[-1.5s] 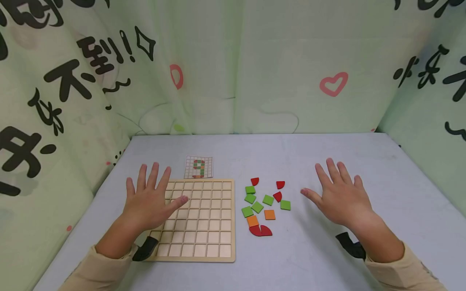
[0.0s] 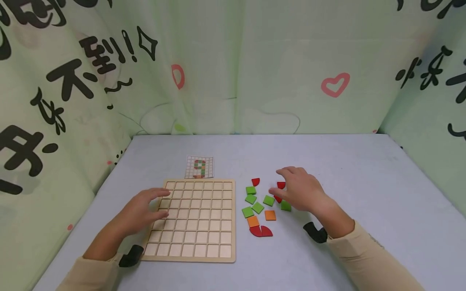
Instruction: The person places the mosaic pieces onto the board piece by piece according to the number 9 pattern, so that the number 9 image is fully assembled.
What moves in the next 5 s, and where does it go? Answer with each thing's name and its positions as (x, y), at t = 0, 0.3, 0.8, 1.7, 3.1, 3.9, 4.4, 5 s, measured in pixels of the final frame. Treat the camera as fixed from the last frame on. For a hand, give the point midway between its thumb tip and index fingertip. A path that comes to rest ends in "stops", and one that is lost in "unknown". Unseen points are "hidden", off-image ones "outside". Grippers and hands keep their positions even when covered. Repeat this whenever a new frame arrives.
left hand: (181, 201) (180, 206) (179, 211) stops
right hand: (283, 181) (274, 179) (266, 177) stops

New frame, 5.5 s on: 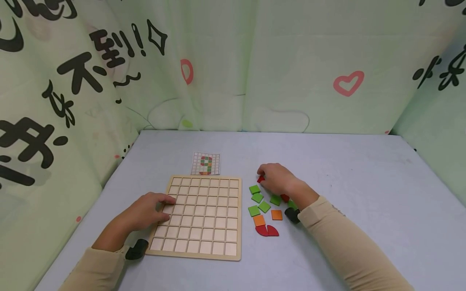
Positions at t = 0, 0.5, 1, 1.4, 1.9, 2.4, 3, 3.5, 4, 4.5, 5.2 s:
red quarter-circle mosaic piece: (261, 179) (261, 178) (260, 179) (260, 178) (256, 178) (246, 179) (233, 183) (224, 187) (219, 189) (215, 190) (212, 190)
right hand: (268, 177) (268, 177) (267, 177) (267, 178) (262, 176) (253, 177) (241, 181) (232, 185) (227, 187) (224, 187) (222, 188)

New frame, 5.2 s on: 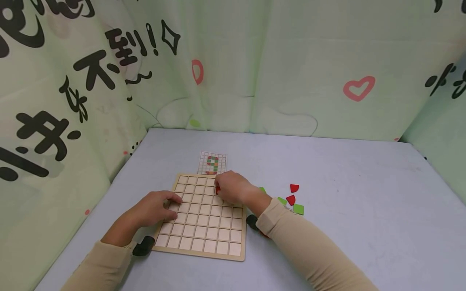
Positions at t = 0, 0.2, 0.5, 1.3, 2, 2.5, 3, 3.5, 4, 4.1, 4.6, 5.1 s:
right hand: (228, 188) (227, 188) (227, 187) (228, 189) (230, 184) (240, 181) (253, 182) (262, 183) (267, 186) stops

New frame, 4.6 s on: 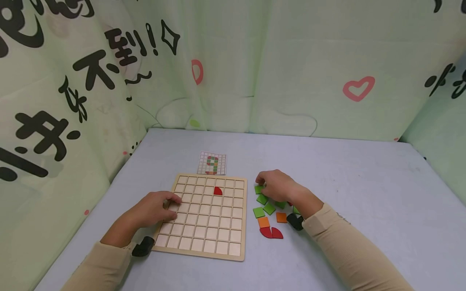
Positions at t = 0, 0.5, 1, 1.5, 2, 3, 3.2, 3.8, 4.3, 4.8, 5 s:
green square mosaic piece: (259, 189) (259, 188) (258, 187) (251, 183) (240, 181) (227, 183) (223, 183) (218, 183) (213, 185) (210, 186) (209, 187)
right hand: (269, 185) (268, 185) (266, 184) (260, 181) (250, 181) (236, 181) (233, 182) (227, 181) (222, 182) (222, 187) (222, 187)

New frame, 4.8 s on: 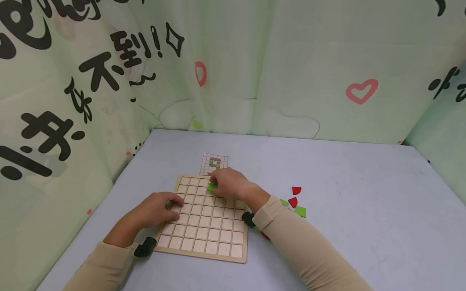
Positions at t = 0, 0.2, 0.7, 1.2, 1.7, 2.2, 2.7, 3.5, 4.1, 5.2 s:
right hand: (225, 188) (224, 188) (223, 190) (222, 189) (221, 189) (220, 189) (221, 190) (222, 188) (234, 181) (274, 180)

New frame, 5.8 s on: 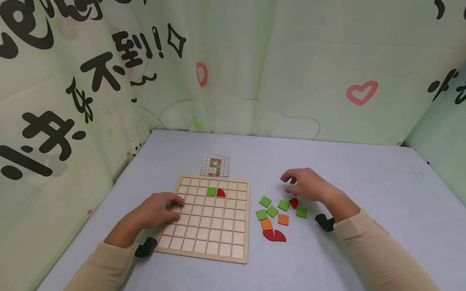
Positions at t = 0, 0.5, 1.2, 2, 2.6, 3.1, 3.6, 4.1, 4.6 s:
red quarter-circle mosaic piece: (297, 190) (297, 190) (295, 187) (289, 188) (288, 188) (287, 187) (286, 186) (284, 188) (281, 188)

